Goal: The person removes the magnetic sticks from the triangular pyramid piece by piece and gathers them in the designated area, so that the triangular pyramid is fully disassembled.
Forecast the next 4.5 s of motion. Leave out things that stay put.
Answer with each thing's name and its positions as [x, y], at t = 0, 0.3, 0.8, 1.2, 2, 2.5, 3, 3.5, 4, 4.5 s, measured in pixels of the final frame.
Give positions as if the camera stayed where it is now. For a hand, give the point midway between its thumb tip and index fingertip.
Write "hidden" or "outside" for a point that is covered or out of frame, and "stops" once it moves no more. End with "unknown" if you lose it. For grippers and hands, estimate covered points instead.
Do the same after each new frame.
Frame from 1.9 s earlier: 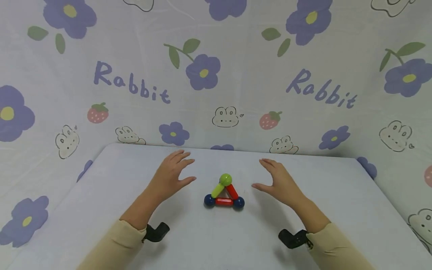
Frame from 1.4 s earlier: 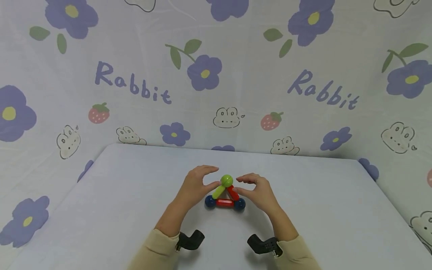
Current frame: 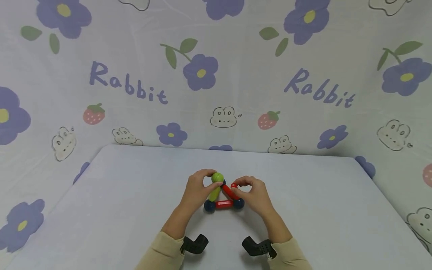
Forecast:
green ball: [217, 178] [209, 177] [198, 182] [198, 193] [199, 200] stops
dark blue ball: [210, 205] [209, 206] [211, 211] [221, 214] stops
dark blue ball: [238, 203] [237, 202] [239, 202] [247, 202] stops
yellow-green magnetic stick: [213, 194] [209, 193] [205, 196] [209, 204] [211, 207] [211, 208] [211, 208] [210, 208] [207, 209] [205, 214]
yellow-green magnetic stick: [217, 193] [215, 193] [215, 196] [221, 200] [224, 201] stops
red magnetic stick: hidden [215, 182] [209, 184] [211, 190] [212, 194] [208, 195] stops
red magnetic stick: [236, 191] [240, 190] [252, 196] [262, 199] [263, 203] stops
red magnetic stick: [224, 205] [223, 205] [225, 207] [234, 208] stops
left hand: [223, 174] [215, 172] [205, 177] [205, 187] [206, 193] stops
right hand: [235, 182] [242, 181] [255, 187] [265, 192] [265, 193] [237, 184] [211, 193] [209, 198] [207, 203] [206, 207]

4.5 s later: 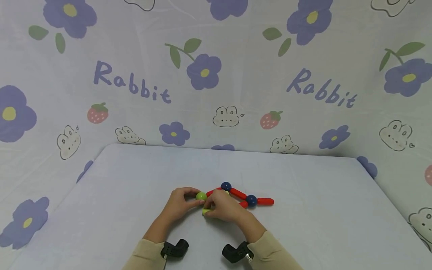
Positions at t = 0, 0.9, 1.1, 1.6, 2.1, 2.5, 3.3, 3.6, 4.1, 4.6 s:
green ball: [201, 197] [201, 198] [201, 198] [201, 198] [190, 182] [180, 171] stops
red magnetic stick: [244, 204] [244, 204] [244, 204] [235, 208] [235, 208] [235, 208] [235, 208] [235, 208] [235, 208] [233, 212]
left hand: [209, 191] [209, 192] [208, 192] [208, 192] [197, 178] [188, 167] [183, 169] [187, 177] [206, 198] [213, 206]
right hand: [209, 206] [213, 190] [213, 189] [213, 186] [213, 186] [214, 185] [224, 203] [225, 204] stops

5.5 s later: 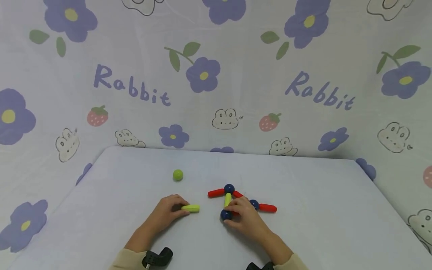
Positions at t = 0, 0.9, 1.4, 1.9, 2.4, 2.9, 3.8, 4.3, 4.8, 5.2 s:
dark blue ball: [225, 215] [227, 217] [227, 217] [228, 217] [228, 217] [231, 221] [242, 235] [262, 241] hidden hidden
dark blue ball: [229, 189] [229, 190] [229, 190] [229, 190] [229, 190] [228, 193] [225, 206] [230, 222] stops
yellow-green magnetic stick: [191, 208] [159, 187] [160, 181] stops
yellow-green magnetic stick: [227, 200] [228, 203] [228, 203] [228, 203] [228, 203] [230, 207] [234, 221] [247, 235] [242, 229] [244, 229]
red magnetic stick: [216, 193] [216, 195] [216, 195] [216, 195] [216, 195] [215, 200] [213, 213] [215, 221] stops
red magnetic stick: [268, 208] [268, 208] [268, 208] [268, 208] [268, 208] [267, 205] [267, 201] [258, 196] stops
red magnetic stick: hidden hidden hidden [241, 212] [241, 212] [243, 214] [249, 222] hidden hidden hidden
red magnetic stick: [238, 195] [240, 197] [240, 197] [240, 197] [240, 197] [244, 203] [241, 212] [239, 218] stops
left hand: [197, 202] [166, 183] [167, 178] [167, 178] [179, 176] [213, 200] [217, 207] [219, 214] stops
right hand: [227, 209] [229, 210] [229, 210] [234, 189] [233, 183] [230, 188] [227, 200] [232, 214] stops

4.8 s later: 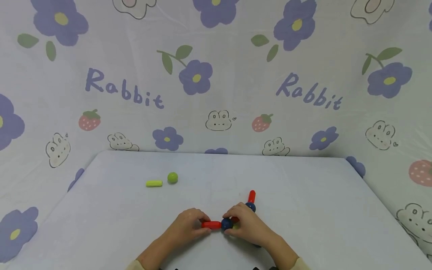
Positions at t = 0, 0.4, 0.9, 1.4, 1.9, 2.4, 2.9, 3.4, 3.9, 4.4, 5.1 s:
dark blue ball: hidden hidden hidden hidden hidden [258, 241] [257, 240] [243, 243] [222, 232] [212, 224] [210, 220]
dark blue ball: [227, 224] [226, 225] [227, 225] [227, 225] [227, 225] [227, 224] [227, 223] [219, 218] [219, 202] [223, 198] [225, 197]
yellow-green magnetic stick: [237, 228] [238, 228] [238, 228] [238, 228] [238, 228] [238, 228] [241, 230] [230, 229] [221, 215] [218, 210] [218, 208]
red magnetic stick: [211, 224] [211, 224] [182, 208] [149, 192] stops
red magnetic stick: [252, 197] [252, 196] [252, 196] [252, 196] [252, 196] [252, 196] [252, 196] [255, 201] [264, 214] [265, 224] hidden
red magnetic stick: hidden hidden hidden hidden hidden hidden [253, 226] [245, 227] [234, 224] [227, 222] [227, 226]
red magnetic stick: [236, 219] [237, 219] [237, 219] [237, 219] [237, 219] [237, 219] [238, 215] [232, 214] [229, 206] [228, 203] [228, 203]
left hand: [215, 218] [214, 217] [188, 203] [157, 188] [158, 188] [158, 186] [158, 186] [180, 197] [209, 213] [219, 216] [217, 211]
right hand: [227, 217] [226, 218] [228, 218] [227, 217] [227, 217] [235, 210] [253, 217] [245, 221] [232, 219] [226, 216] [225, 220]

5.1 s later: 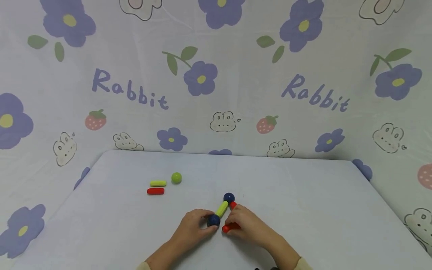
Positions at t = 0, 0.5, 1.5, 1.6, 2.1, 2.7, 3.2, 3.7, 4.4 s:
dark blue ball: [213, 221] [213, 222] [216, 228] [215, 228] [200, 204] [196, 184] [197, 179] stops
red magnetic stick: [230, 227] [229, 232] [232, 234] [232, 234] [232, 234] [232, 234] [232, 234] [232, 234] [239, 239]
red magnetic stick: [234, 205] [237, 214] [237, 214] [237, 214] [237, 214] [237, 214] [237, 214] [237, 214] [237, 218]
left hand: [220, 212] [220, 213] [222, 220] [221, 218] [208, 197] [202, 178] [204, 174] [204, 173] [225, 209]
right hand: [229, 221] [229, 217] [223, 208] [223, 208] [231, 200] [235, 197] [235, 198] [236, 198] [233, 201]

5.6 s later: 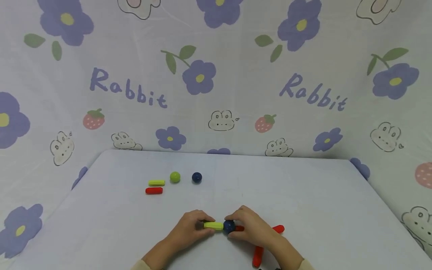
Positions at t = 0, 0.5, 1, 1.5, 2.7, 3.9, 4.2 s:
yellow-green magnetic stick: [213, 225] [213, 226] [211, 226] [193, 211] [153, 199] stops
red magnetic stick: [277, 229] [277, 229] [274, 227] [280, 226] [280, 225] [277, 218] [270, 217]
left hand: [219, 217] [218, 218] [216, 217] [198, 204] [162, 193] [205, 207] [221, 215]
right hand: [230, 219] [230, 219] [229, 219] [233, 217] [233, 217] [243, 220] [237, 221]

